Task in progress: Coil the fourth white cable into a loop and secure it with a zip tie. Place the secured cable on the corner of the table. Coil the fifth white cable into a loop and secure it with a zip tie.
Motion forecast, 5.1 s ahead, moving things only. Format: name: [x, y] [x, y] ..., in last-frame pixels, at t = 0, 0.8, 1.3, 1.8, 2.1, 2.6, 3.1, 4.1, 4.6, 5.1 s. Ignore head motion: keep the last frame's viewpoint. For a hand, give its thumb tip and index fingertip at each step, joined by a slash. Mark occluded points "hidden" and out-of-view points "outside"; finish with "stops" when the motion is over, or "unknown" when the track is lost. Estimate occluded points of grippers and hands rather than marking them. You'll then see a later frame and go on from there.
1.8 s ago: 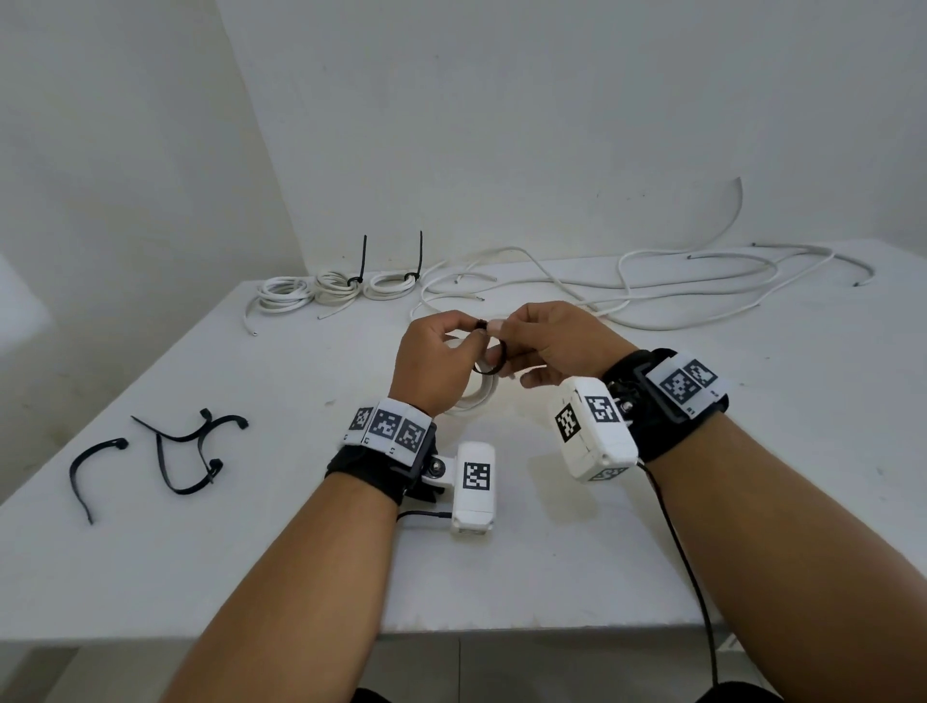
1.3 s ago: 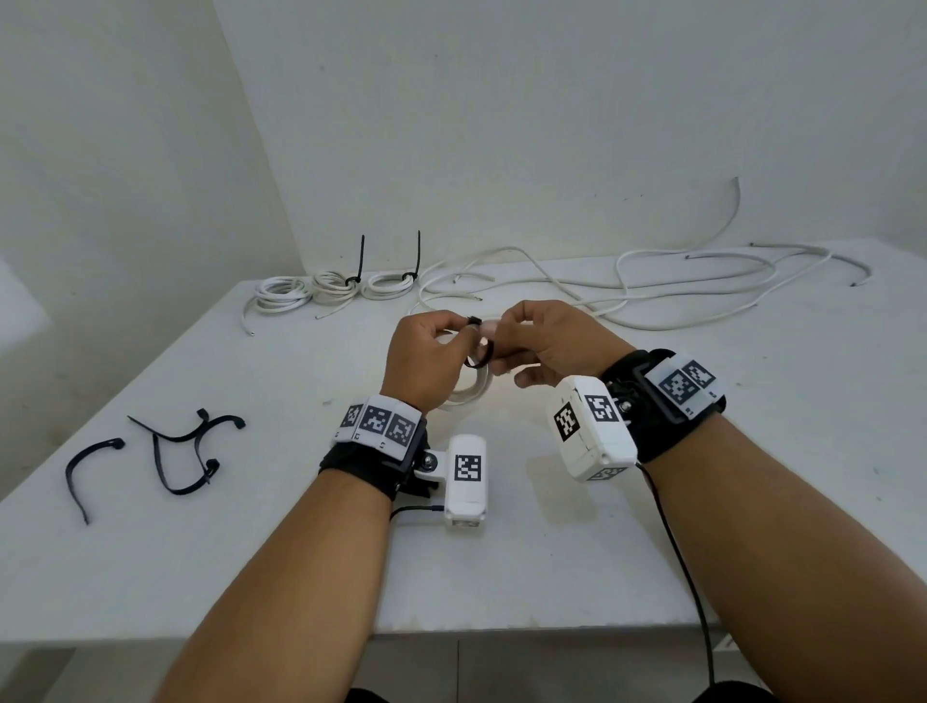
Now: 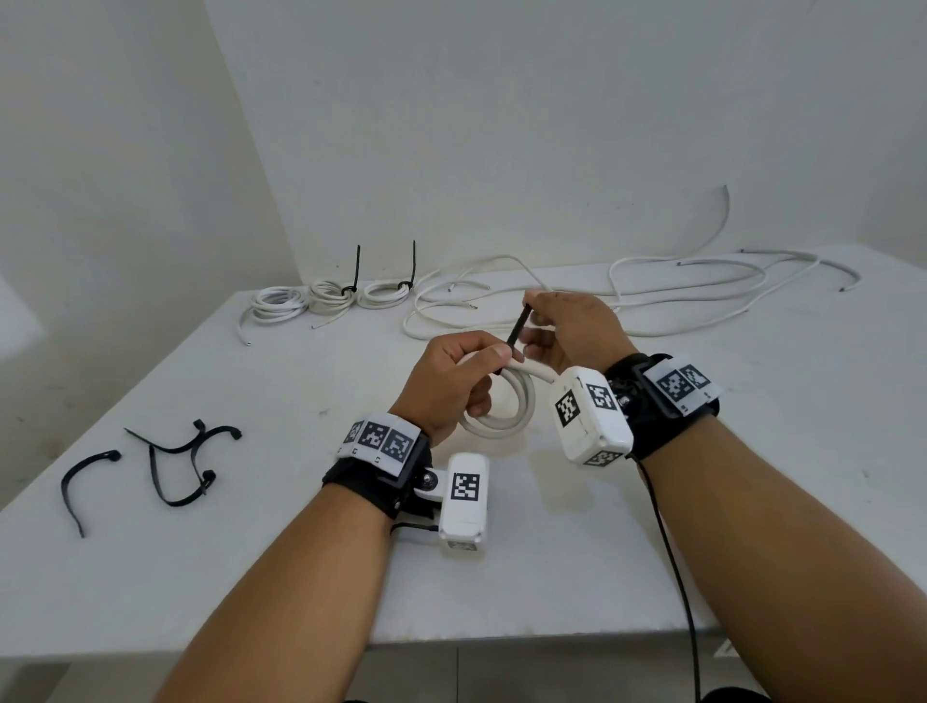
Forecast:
white cable: [503, 400] [472, 366] [276, 325] [264, 317] [272, 331] [261, 333] [250, 335] stops
black zip tie: [516, 330] [459, 317] [269, 301] [264, 285] [270, 297] stops
white cable: [674, 287] [674, 287] [674, 287] [674, 287] [674, 287] [674, 287] [674, 287] [497, 285] [521, 283] [527, 268]
left hand: [502, 350]/[514, 365] [454, 315]/[472, 326] [283, 339]/[274, 316] [268, 319]/[253, 310] [273, 333]/[270, 327] [332, 308]/[338, 312] [423, 312]/[444, 315] [485, 287]/[482, 300] [487, 308]/[482, 345] [474, 278]/[494, 316]
right hand: [525, 290]/[523, 309] [505, 300]/[495, 343] [464, 395]/[508, 355] [468, 397]/[510, 345] [469, 397]/[509, 344] [465, 401]/[510, 348] [465, 404]/[509, 349] [511, 288]/[516, 303] [556, 263]/[554, 264] [582, 264]/[587, 289]

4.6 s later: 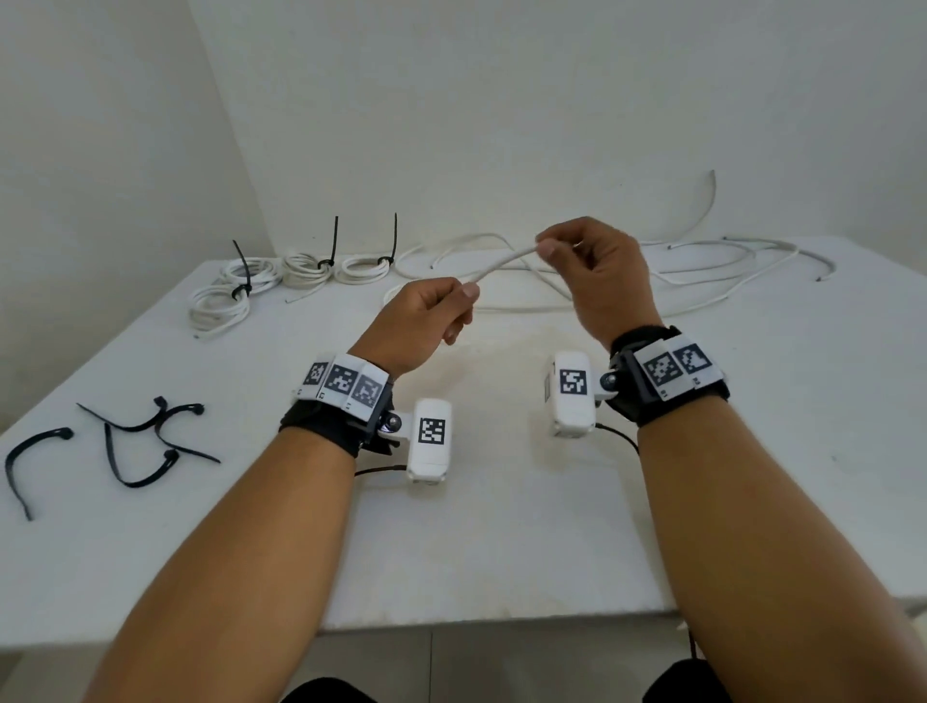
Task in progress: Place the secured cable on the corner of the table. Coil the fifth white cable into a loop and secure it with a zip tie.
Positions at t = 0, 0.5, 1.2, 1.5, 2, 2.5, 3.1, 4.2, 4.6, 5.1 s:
white cable: [507, 261] [513, 245] [465, 350] [481, 333] [484, 297] [451, 290] [461, 335] [456, 282] [415, 286] [431, 269]
left hand: [471, 286]/[465, 324] [458, 254]/[478, 294] [454, 277]/[470, 308] [459, 294]/[456, 332] [485, 272]/[471, 329] [435, 230]/[443, 264] [455, 276]/[451, 313] [439, 233]/[447, 280] [374, 218]/[399, 248] [459, 268]/[446, 304]
right hand: [543, 242]/[541, 243] [569, 243]/[574, 270] [472, 354]/[479, 368] [495, 334]/[479, 340] [510, 269]/[516, 267] [472, 315]/[468, 347] [477, 342]/[461, 354] [492, 290]/[507, 331] [448, 332]/[438, 340] [479, 327]/[464, 334]

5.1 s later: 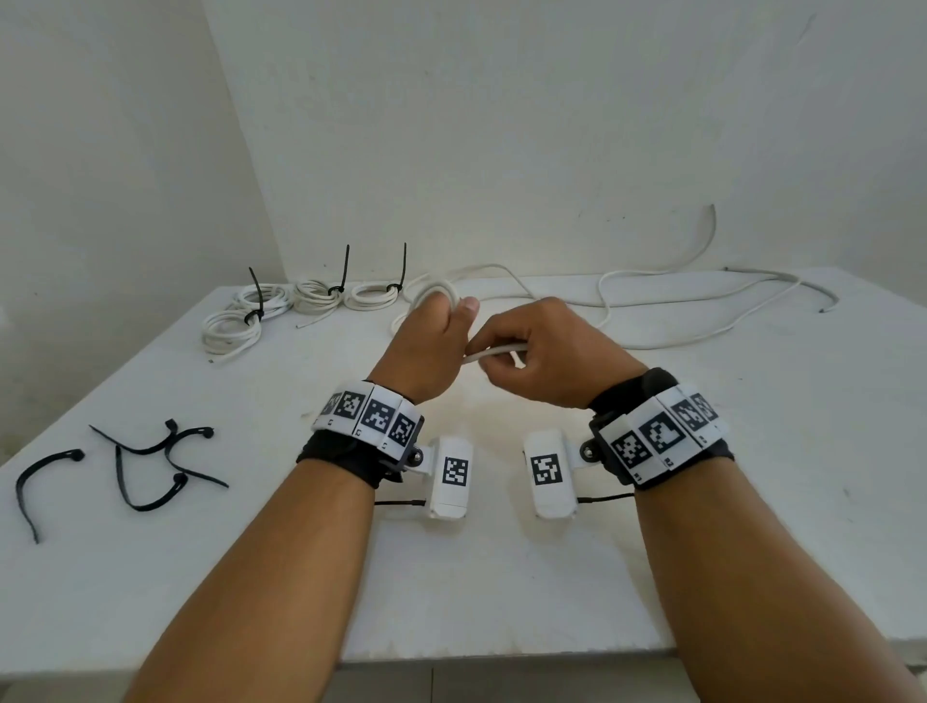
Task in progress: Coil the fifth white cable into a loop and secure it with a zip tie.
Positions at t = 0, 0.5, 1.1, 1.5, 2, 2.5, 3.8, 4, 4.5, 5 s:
white cable: [442, 297] [492, 339] [421, 295] [435, 283] [474, 366] [490, 331] [461, 343] [449, 339] [203, 358] [62, 418]
black zip tie: [167, 454] [167, 454] [167, 454] [167, 454] [167, 454] [167, 454] [167, 454] [167, 454] [178, 463] [190, 472]
left hand: [469, 297]/[456, 332] [504, 305]/[482, 361] [391, 243]/[421, 286] [469, 282]/[465, 320] [479, 317]/[470, 366] [516, 332]/[473, 364] [444, 265]/[441, 318] [433, 265]/[422, 314] [176, 310]/[149, 339] [22, 379]/outside
right hand: [488, 355]/[473, 362] [504, 309]/[506, 306] [508, 326]/[483, 322] [483, 362]/[475, 379] [488, 361]/[485, 372] [508, 312]/[514, 312] [475, 312]/[471, 294] [464, 309]/[460, 293] [285, 400]/[279, 410] [171, 464]/[195, 443]

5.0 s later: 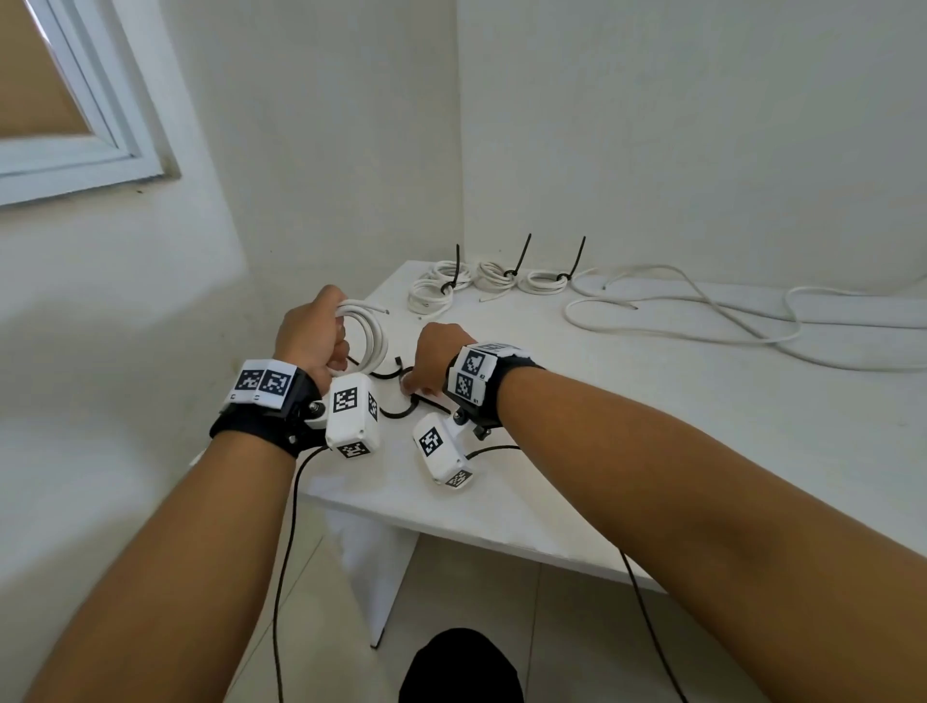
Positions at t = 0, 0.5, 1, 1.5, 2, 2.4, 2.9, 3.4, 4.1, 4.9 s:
white cable: [362, 336] [417, 332] [627, 320] [667, 370] [685, 384] [682, 381] [668, 364] [663, 374] stops
black zip tie: [420, 397] [506, 334] [671, 307] [707, 340] [702, 331] [697, 332] [661, 319] [679, 316] [703, 314] [692, 348]
left hand: [343, 304]/[334, 321] [404, 294]/[387, 314] [619, 280]/[601, 299] [666, 327]/[647, 342] [680, 339]/[682, 366] [683, 337]/[684, 363] [652, 324]/[658, 338] [653, 324]/[656, 342] [671, 327]/[672, 336] [670, 323]/[672, 330]
right hand: [405, 389]/[426, 376] [525, 331]/[526, 340] [674, 333]/[684, 329] [708, 336]/[690, 345] [679, 350]/[679, 356] [692, 349]/[681, 338] [673, 340]/[661, 322] [672, 326]/[674, 323] [714, 302]/[699, 315] [691, 331]/[695, 355]

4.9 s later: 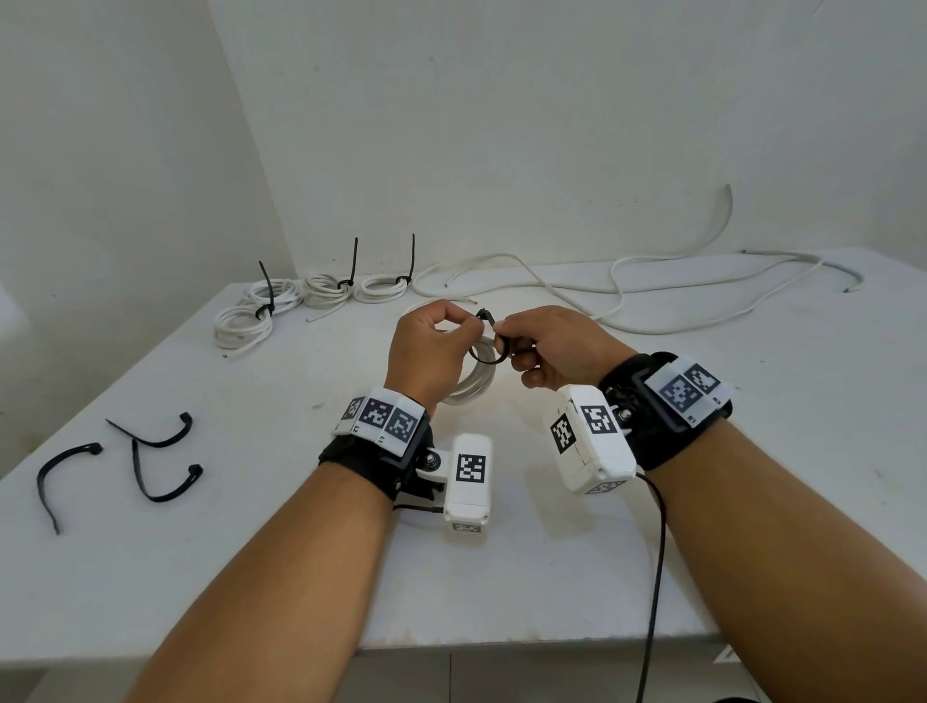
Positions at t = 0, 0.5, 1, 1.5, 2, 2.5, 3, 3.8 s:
white cable: [474, 374] [476, 372] [476, 367] [477, 371] [486, 376] [502, 385] [498, 370] [478, 351]
black zip tie: [495, 348] [501, 344] [504, 335] [495, 336] [503, 342] [510, 343] [507, 323] [481, 297]
left hand: [475, 322]/[477, 329] [475, 325]/[477, 330] [477, 322]/[481, 328] [478, 323]/[482, 330] [490, 327]/[492, 330] [498, 331]/[510, 331] [480, 318]/[497, 340] [475, 312]/[474, 314]
right hand: [496, 328]/[499, 354] [499, 330]/[506, 354] [503, 324]/[512, 346] [489, 312]/[491, 354] [495, 320]/[498, 352] [505, 298]/[498, 323] [514, 293]/[506, 326] [545, 298]/[541, 321]

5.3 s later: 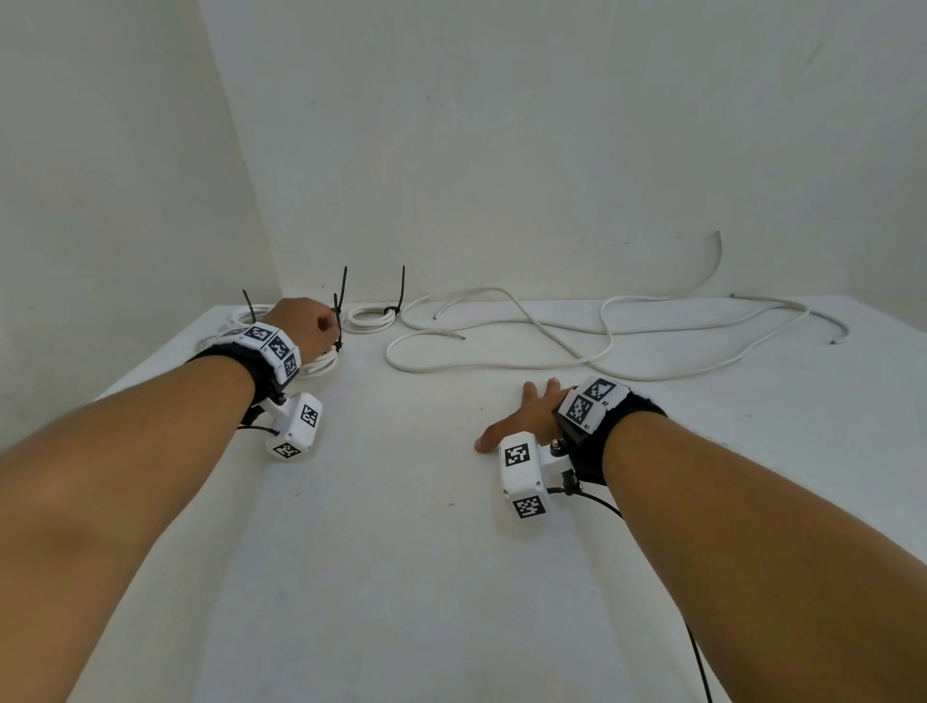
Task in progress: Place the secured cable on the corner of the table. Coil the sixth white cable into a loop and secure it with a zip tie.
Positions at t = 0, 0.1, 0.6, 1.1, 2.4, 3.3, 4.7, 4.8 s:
white cable: [319, 364] [318, 364] [311, 367] [300, 371] stops
white cable: [607, 333] [607, 333] [608, 335] [534, 343] [487, 381] [500, 388] [442, 402] [447, 408]
left hand: [333, 330]/[331, 339] [353, 328]/[364, 335] [405, 359]/[407, 357] [458, 322]/[457, 331] [442, 319]/[459, 342] [486, 402]/[481, 426] [409, 310]/[419, 338] [415, 318]/[423, 348]
right hand: [479, 445]/[531, 384] [488, 438]/[523, 393] [476, 446]/[528, 383] [497, 389]/[507, 394] [501, 383]/[512, 404] [506, 391]/[520, 387] [458, 417]/[486, 447] [467, 420]/[468, 437]

